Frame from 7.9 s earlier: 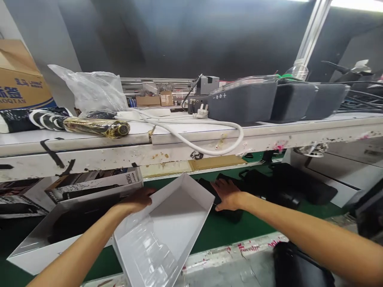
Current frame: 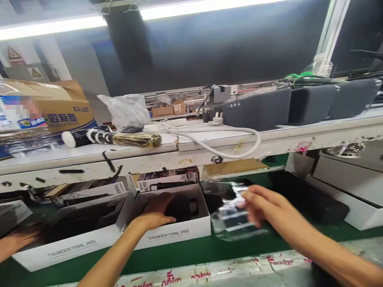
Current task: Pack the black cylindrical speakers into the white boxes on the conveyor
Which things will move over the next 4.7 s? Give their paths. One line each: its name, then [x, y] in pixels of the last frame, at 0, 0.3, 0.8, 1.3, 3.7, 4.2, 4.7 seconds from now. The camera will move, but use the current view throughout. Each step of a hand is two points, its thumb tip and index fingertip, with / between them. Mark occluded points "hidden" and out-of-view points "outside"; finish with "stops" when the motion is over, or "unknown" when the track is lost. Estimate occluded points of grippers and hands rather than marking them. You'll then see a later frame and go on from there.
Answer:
black cylindrical speaker: [171, 207] [166, 206] [156, 194] [158, 210] hidden hidden hidden
clear plastic insert: [233, 211] [197, 198] [189, 204] [181, 209] hidden hidden hidden
white open box: [353, 175] [353, 175] [353, 175] [353, 175] [353, 175] [353, 175] [344, 181]
black cylindrical speaker: [257, 191] [257, 191] [257, 191] [257, 191] hidden [319, 275] [319, 275]
left hand: [174, 219]/[174, 195] [173, 221]/[179, 192] [160, 206]/[155, 181] [161, 224]/[170, 197] unknown
right hand: [229, 188]/[231, 198] [199, 187]/[201, 190] unknown

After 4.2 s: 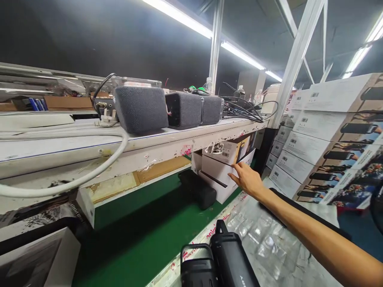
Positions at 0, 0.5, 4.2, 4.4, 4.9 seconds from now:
white open box: [223, 170] [220, 172] [111, 262] stops
black cylindrical speaker: [197, 188] [197, 188] [197, 188] [197, 188] [177, 196]
printed box lid: [230, 149] [230, 151] [124, 190] [116, 196] [116, 196]
right hand: [230, 171]/[231, 166] [221, 174]/[223, 171] [261, 231]/[265, 233] [251, 232]/[249, 225] [177, 209]/[181, 190]

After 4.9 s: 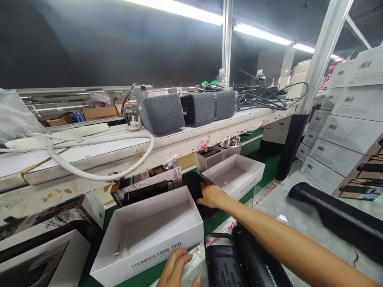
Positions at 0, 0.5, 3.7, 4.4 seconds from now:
black cylindrical speaker: [196, 188] [203, 183] hidden [101, 246]
clear plastic insert: hidden hidden [236, 191] [168, 212]
right hand: [197, 200]/[200, 183] [206, 178]/[205, 181] [252, 202]/[258, 211] [172, 197]/[178, 200]

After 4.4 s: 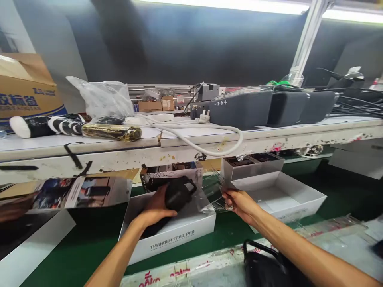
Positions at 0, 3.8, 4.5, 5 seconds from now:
white open box: [278, 199] [278, 199] [250, 207] [224, 209]
black cylindrical speaker: [168, 203] [120, 207] [120, 207] hidden
black cylindrical speaker: hidden [265, 261] [234, 201] [207, 205]
right hand: [220, 188]/[225, 191] outside/[257, 265] [245, 211]/[224, 188] [216, 201]/[211, 187]

